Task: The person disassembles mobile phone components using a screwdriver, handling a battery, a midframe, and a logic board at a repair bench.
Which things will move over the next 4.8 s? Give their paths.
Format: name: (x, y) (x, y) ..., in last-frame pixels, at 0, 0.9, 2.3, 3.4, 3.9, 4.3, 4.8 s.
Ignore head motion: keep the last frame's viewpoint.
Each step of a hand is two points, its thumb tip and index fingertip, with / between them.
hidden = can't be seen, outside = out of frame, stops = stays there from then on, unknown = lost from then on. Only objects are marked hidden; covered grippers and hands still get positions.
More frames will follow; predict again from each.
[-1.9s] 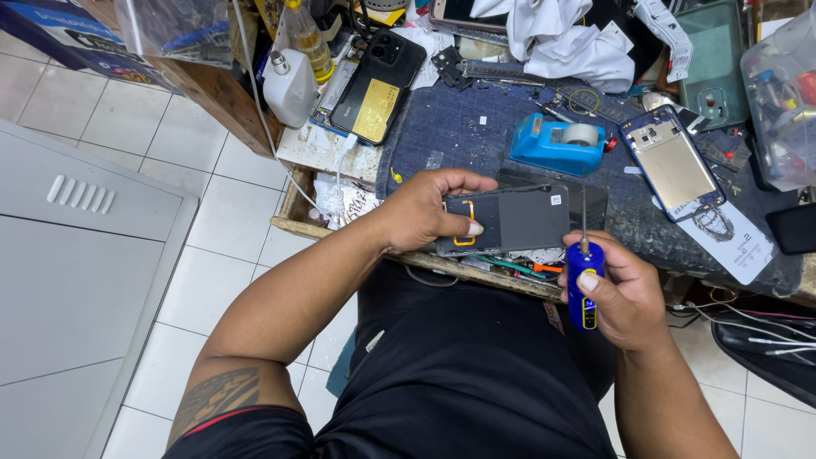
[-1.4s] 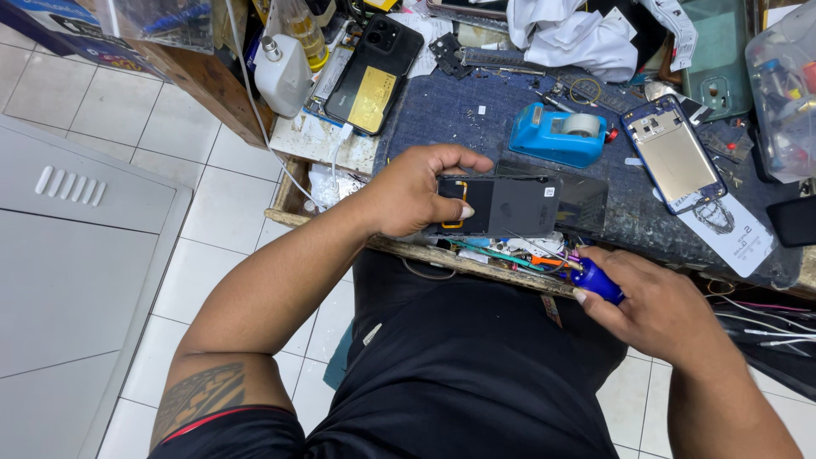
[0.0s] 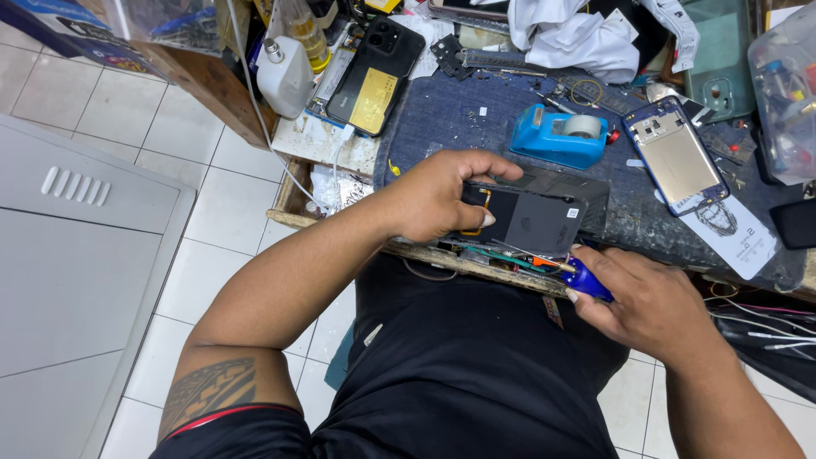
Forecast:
black phone back cover: (516, 219) (517, 219) (627, 85) (630, 85) (630, 86) (629, 94) (625, 100)
blue electric screwdriver tool: (584, 278) (573, 279) (653, 214) (650, 214) (654, 212) (690, 187) (694, 168)
left hand: (489, 223)/(520, 177) (489, 223)/(521, 175) (592, 106)/(601, 59) (595, 108)/(608, 61) (594, 109)/(605, 62) (590, 111)/(610, 65) (585, 114)/(606, 71)
right hand: (576, 298)/(577, 249) (566, 296)/(568, 253) (636, 216)/(661, 188) (633, 218)/(658, 188) (635, 217)/(663, 187) (674, 204)/(694, 156) (688, 185)/(700, 133)

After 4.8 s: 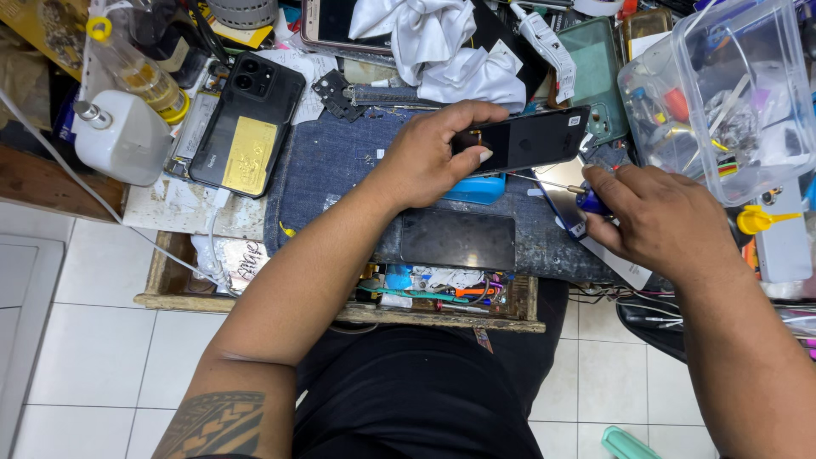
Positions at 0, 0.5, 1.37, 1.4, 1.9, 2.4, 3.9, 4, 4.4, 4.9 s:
blue electric screwdriver tool: (592, 201) (584, 198) (585, 197) (585, 197) (581, 200) (586, 201) (577, 201) stops
right hand: (588, 218)/(593, 168) (583, 215)/(583, 169) (586, 212)/(586, 166) (588, 212)/(588, 165) (580, 215)/(584, 169) (583, 218)/(586, 169) (573, 218)/(577, 174) stops

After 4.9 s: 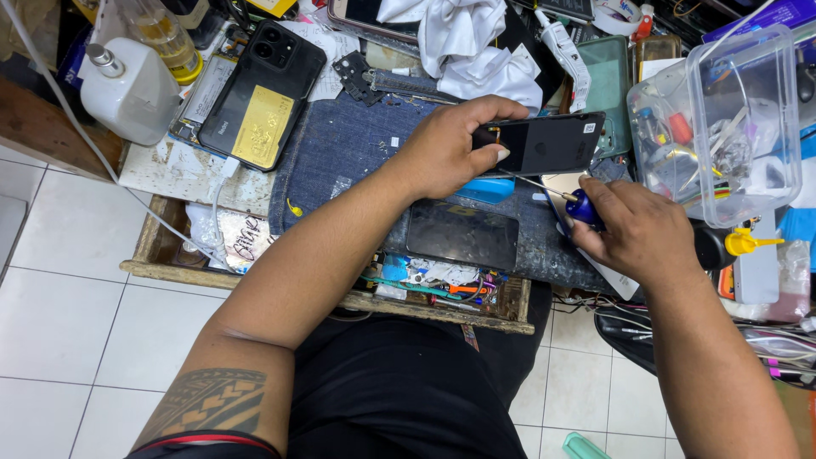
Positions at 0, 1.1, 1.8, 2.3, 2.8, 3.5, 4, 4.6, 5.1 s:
black phone back cover: (538, 145) (541, 146) (541, 146) (540, 145) (549, 93) (507, 173) (428, 180) (423, 183) (416, 178)
blue electric screwdriver tool: (583, 207) (581, 206) (570, 207) (562, 206) (589, 239) (548, 298) (518, 337) (507, 331) (503, 332)
left hand: (503, 153)/(522, 112) (505, 153)/(525, 113) (505, 153)/(525, 113) (506, 153)/(524, 111) (510, 128)/(504, 77) (517, 263)/(542, 217) (458, 254)/(487, 219) (451, 241)/(480, 211) (450, 235)/(475, 206)
right hand: (575, 222)/(585, 179) (577, 222)/(587, 177) (569, 226)/(575, 179) (564, 223)/(567, 174) (571, 253)/(591, 210) (542, 314)/(533, 255) (502, 352)/(515, 303) (491, 344)/(502, 297) (486, 343)/(499, 297)

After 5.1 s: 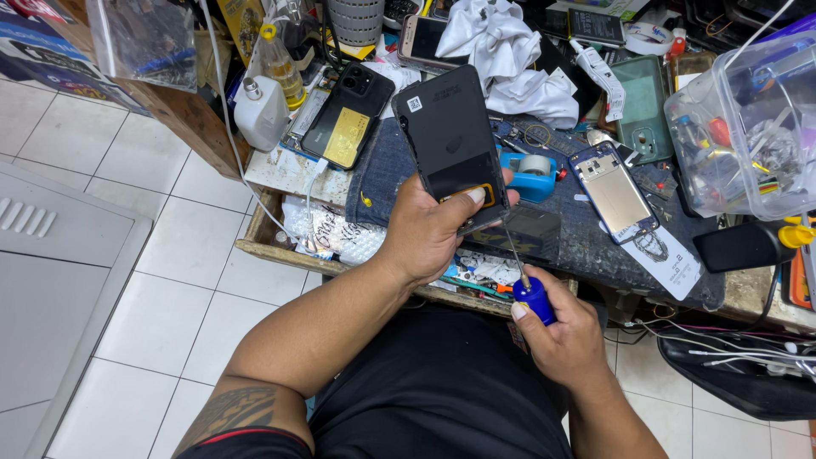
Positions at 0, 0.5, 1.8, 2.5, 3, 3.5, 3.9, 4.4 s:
black phone back cover: (454, 150) (454, 154) (455, 159) (456, 151) (457, 157) (452, 162) (453, 168) (457, 173)
blue electric screwdriver tool: (533, 298) (535, 292) (532, 289) (535, 299) (535, 291) (529, 288) (528, 284) (526, 281)
left hand: (480, 194)/(499, 171) (478, 196)/(496, 172) (483, 200)/(499, 177) (482, 195)/(502, 173) (483, 200)/(504, 178) (479, 200)/(498, 179) (479, 207)/(499, 186) (477, 215)/(498, 189)
right hand: (518, 307)/(529, 268) (520, 300)/(531, 263) (517, 298)/(528, 261) (520, 310)/(532, 268) (519, 300)/(530, 261) (513, 297)/(524, 257) (513, 293)/(527, 252) (510, 289)/(522, 248)

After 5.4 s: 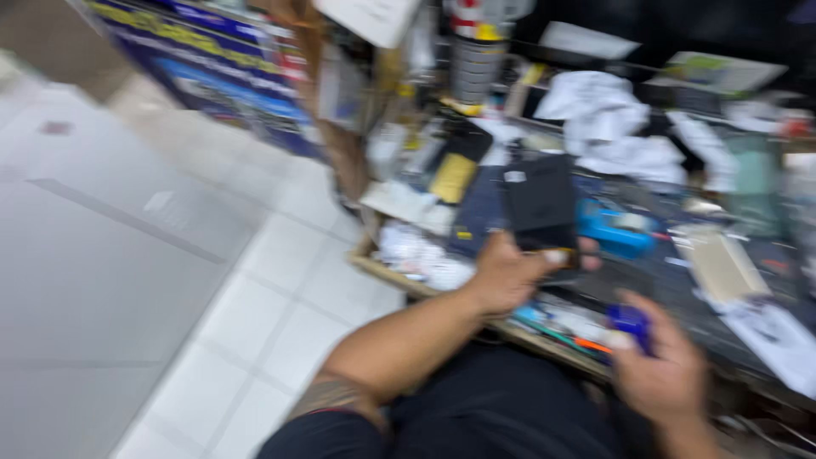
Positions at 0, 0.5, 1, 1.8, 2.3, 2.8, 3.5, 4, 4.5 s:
black phone back cover: (541, 208) (535, 196) (530, 186) (679, 231) (681, 238) (680, 238) (675, 238) (667, 235) (655, 233)
blue electric screwdriver tool: (629, 325) (625, 336) (621, 346) (681, 405) (685, 413) (660, 406) (647, 407) (637, 403) (641, 402)
right hand: (606, 335)/(620, 299) (502, 222)/(511, 195) (598, 335)/(600, 305) (665, 404)/(683, 374) (668, 412)/(693, 380) (640, 409)/(660, 374) (627, 410)/(644, 375) stops

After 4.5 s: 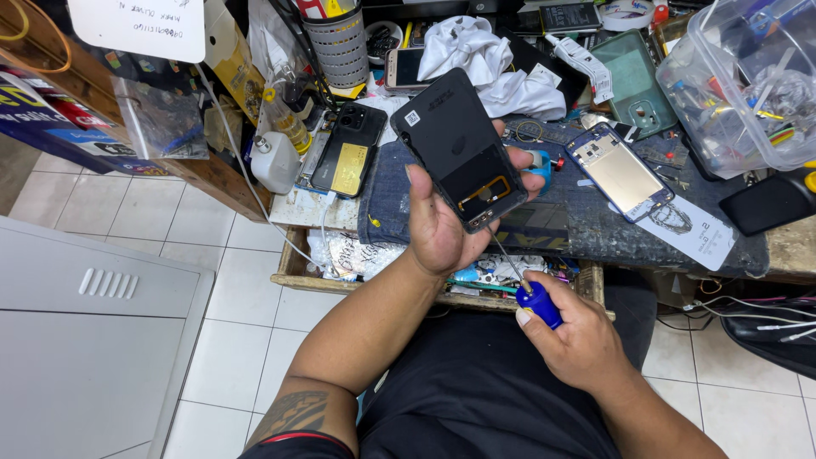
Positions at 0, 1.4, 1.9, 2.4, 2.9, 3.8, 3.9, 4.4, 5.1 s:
black phone back cover: (459, 150) (462, 155) (462, 155) (465, 156) (465, 157) (467, 165) stops
blue electric screwdriver tool: (537, 302) (546, 299) (539, 304) (535, 306) (525, 300) (518, 299) stops
left hand: (404, 168)/(495, 134) (409, 167)/(499, 141) (411, 165)/(501, 141) (412, 167)/(502, 142) (406, 170)/(499, 139) (409, 184)/(497, 140) stops
right hand: (522, 314)/(529, 274) (528, 309)/(536, 271) (523, 314)/(533, 274) (520, 316)/(529, 275) (509, 312)/(519, 270) (502, 311)/(512, 270) stops

